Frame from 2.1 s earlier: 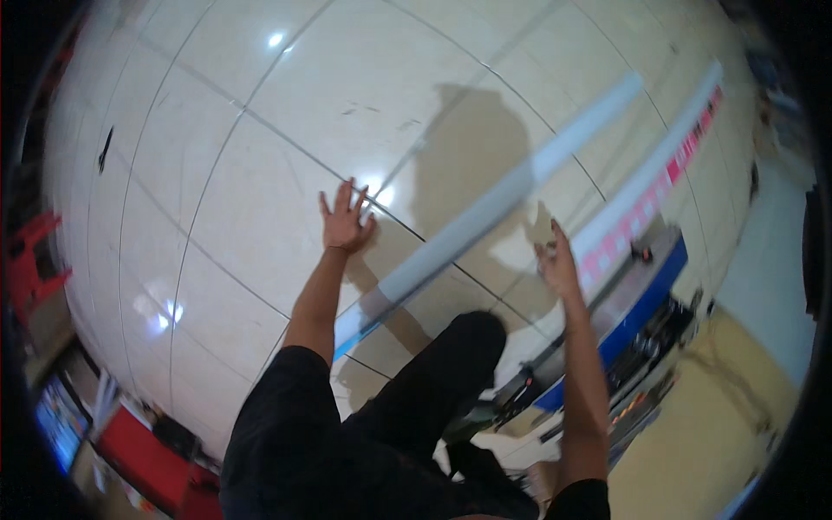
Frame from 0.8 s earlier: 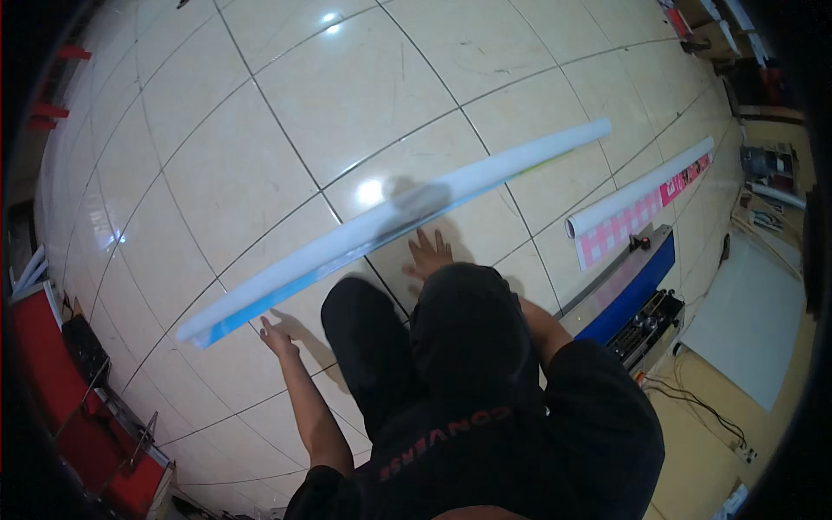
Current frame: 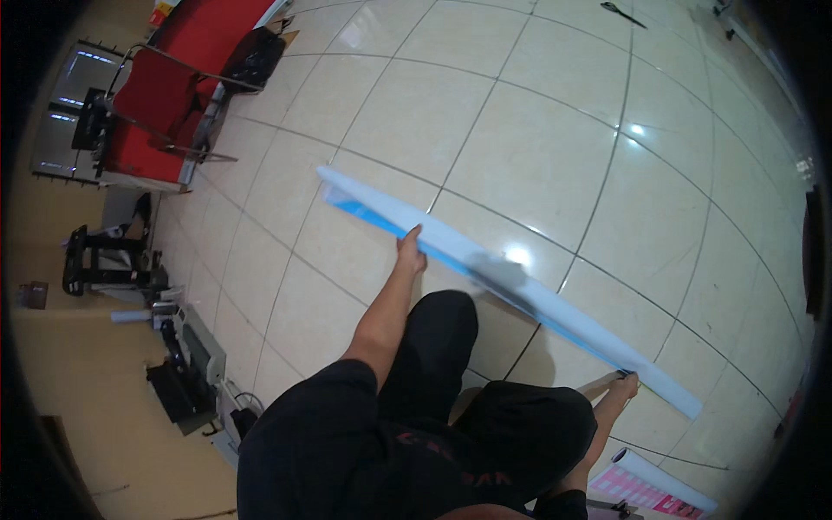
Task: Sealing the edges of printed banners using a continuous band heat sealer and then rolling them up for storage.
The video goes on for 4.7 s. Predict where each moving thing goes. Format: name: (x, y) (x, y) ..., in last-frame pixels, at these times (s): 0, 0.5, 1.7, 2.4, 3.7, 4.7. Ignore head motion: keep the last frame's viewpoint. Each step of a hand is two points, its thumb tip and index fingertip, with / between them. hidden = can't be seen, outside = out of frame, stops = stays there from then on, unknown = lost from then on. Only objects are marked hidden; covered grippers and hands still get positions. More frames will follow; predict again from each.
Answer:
large blue printed banner with children's photos: (507, 279) (531, 292) (631, 89) (580, 123) (607, 118) (607, 118)
left hand: (413, 225)/(413, 223) (400, 228)/(404, 224) (323, 43)/(350, 25) (410, 236)/(409, 236) (285, 249)/(281, 240) (323, 71)/(321, 61)
right hand: (631, 365)/(629, 367) (627, 359)/(624, 369) (795, 350)/(801, 328) (628, 364)/(623, 362) (475, 339)/(488, 310) (438, 128)/(472, 139)

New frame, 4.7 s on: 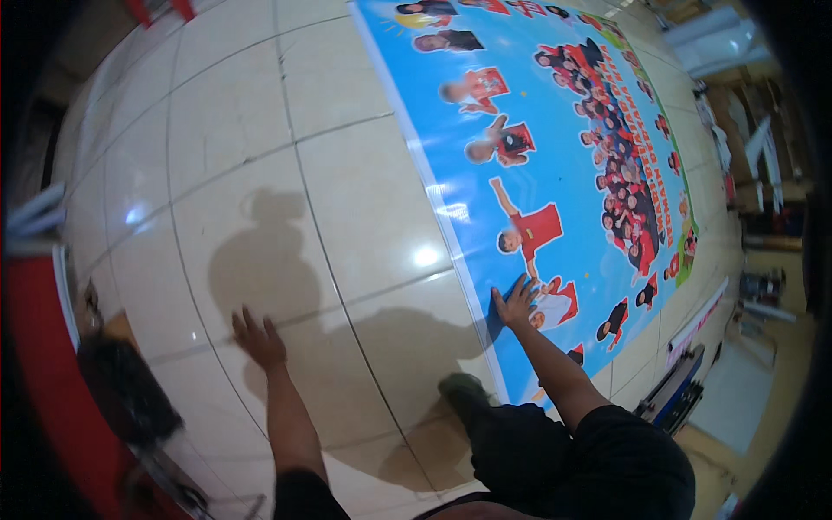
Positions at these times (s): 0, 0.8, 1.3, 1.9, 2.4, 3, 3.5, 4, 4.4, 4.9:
large blue printed banner with children's photos: (578, 175) (578, 175) (578, 175) (578, 175) (578, 175) (578, 175) (595, 214) (597, 224) (595, 218) (591, 207)
left hand: (262, 320)/(242, 309) (269, 322)/(245, 309) (335, 244)/(315, 214) (434, 148)/(449, 122) (450, 267)/(464, 242) (445, 275)/(465, 242) (435, 279)/(463, 247) (465, 338)/(470, 331) (479, 330)/(474, 321) (476, 322)/(469, 312)
right hand: (492, 288)/(524, 274) (484, 319)/(511, 294) (512, 343)/(522, 326) (506, 342)/(526, 347) (480, 368)/(499, 363) (495, 412)/(505, 412) (487, 417)/(492, 410) (494, 417)/(494, 413) (500, 412)/(506, 408) (494, 412)/(503, 406)

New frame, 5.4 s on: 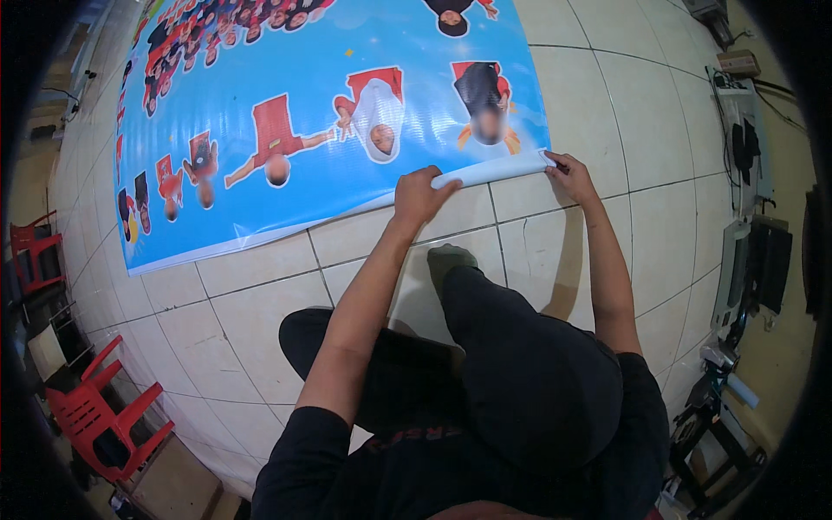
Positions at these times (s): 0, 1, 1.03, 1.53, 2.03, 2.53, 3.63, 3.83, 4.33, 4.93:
large blue printed banner with children's photos: (247, 62) (266, 52) (259, 54) (267, 38) (261, 44) (273, 39) (234, 61) (270, 38) (234, 55) (247, 51)
left hand: (443, 181)/(437, 174) (412, 204)/(408, 194) (410, 200)/(406, 196) (429, 174)/(414, 151) (418, 168)/(416, 160) (309, 225)/(311, 200) (232, 237)/(231, 239) (239, 233)/(227, 208) (204, 235)/(209, 231) (218, 229)/(224, 205)
right hand: (546, 170)/(545, 153) (549, 175)/(550, 157) (551, 175)/(551, 159) (562, 140)/(562, 138) (539, 130)/(531, 110) (546, 124)/(538, 114) (461, 139)/(442, 119) (479, 139)/(469, 124) (403, 159)/(378, 132) (383, 156)/(358, 134)

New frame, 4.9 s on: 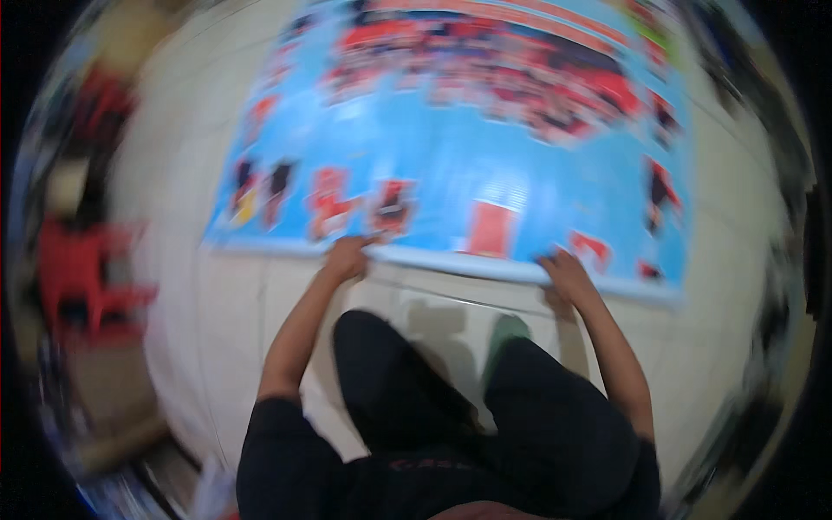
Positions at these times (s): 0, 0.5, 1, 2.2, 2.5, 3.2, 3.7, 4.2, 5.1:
large blue printed banner with children's photos: (474, 110) (412, 120) (401, 116) (412, 120) (401, 120) (416, 111) (449, 104) (452, 109) (454, 85)
left hand: (360, 262)/(376, 242) (263, 269)/(265, 251) (225, 278)/(227, 271) (233, 242)/(226, 237) (279, 255)/(281, 224) (302, 246)/(309, 222) (327, 219)/(338, 181) (300, 209)/(306, 185) (365, 183)/(374, 157)
right hand: (546, 289)/(537, 260) (590, 280)/(593, 250) (536, 275)/(531, 247) (454, 262)/(441, 241) (453, 247)/(451, 231) (499, 250)/(491, 222) (492, 215)/(486, 187) (565, 235)/(555, 209) (548, 202)/(539, 172)

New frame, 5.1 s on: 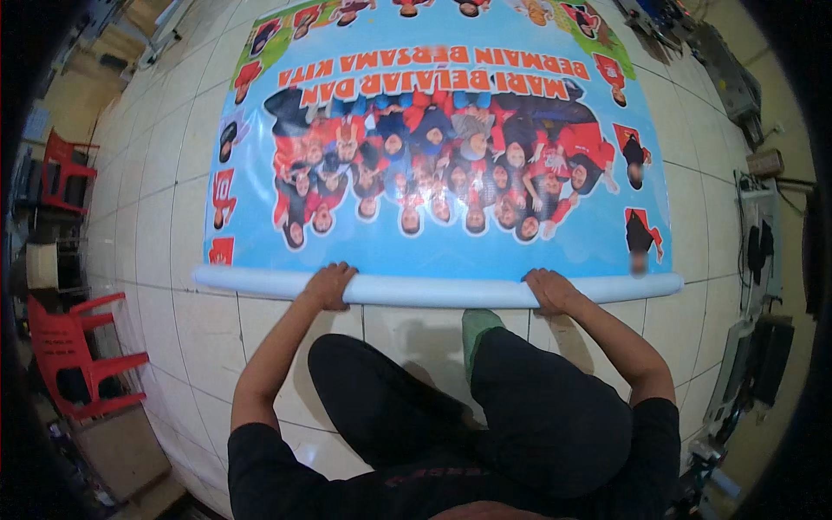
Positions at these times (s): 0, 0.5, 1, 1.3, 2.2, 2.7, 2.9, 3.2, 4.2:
large blue printed banner with children's photos: (435, 175) (443, 142) (441, 122) (441, 111) (438, 74) (438, 63) (439, 61) (443, 49) (443, 34)
left hand: (345, 302)/(351, 269) (354, 278)/(359, 245) (352, 252)/(360, 217) (351, 227)/(360, 195) (364, 179)/(370, 150) (364, 153)/(373, 125) (360, 142)/(370, 112) (362, 122)/(371, 100) (349, 75)/(357, 60)
right hand: (540, 309)/(532, 276) (544, 283)/(538, 251) (544, 251)/(536, 221) (543, 235)/(530, 204) (538, 181)/(522, 154) (536, 151)/(522, 122) (536, 140)/(523, 115) (529, 121)/(515, 100) (522, 79)/(504, 63)

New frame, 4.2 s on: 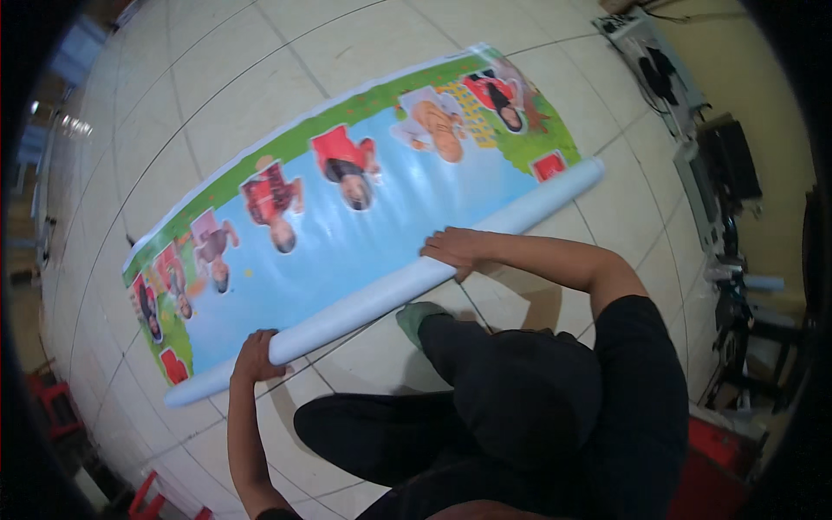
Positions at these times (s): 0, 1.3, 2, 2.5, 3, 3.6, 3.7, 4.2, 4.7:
large blue printed banner with children's photos: (345, 247) (324, 203) (350, 166) (346, 194) (312, 204) (403, 187) (389, 202) (389, 193) (401, 179)
left hand: (287, 362)/(276, 329) (236, 292)/(229, 246) (290, 270)/(271, 237) (260, 288)/(253, 255) (275, 263)/(259, 233) (212, 331)/(216, 320) (204, 336)/(208, 326) (194, 314)/(201, 315) (204, 301)/(190, 319)
right hand: (461, 273)/(430, 250) (400, 211)/(365, 193) (468, 131)/(443, 107) (439, 178)/(406, 157) (442, 162)/(414, 137) (494, 170)/(474, 142) (492, 174)/(468, 144) (484, 169)/(451, 139) (427, 196)/(408, 162)

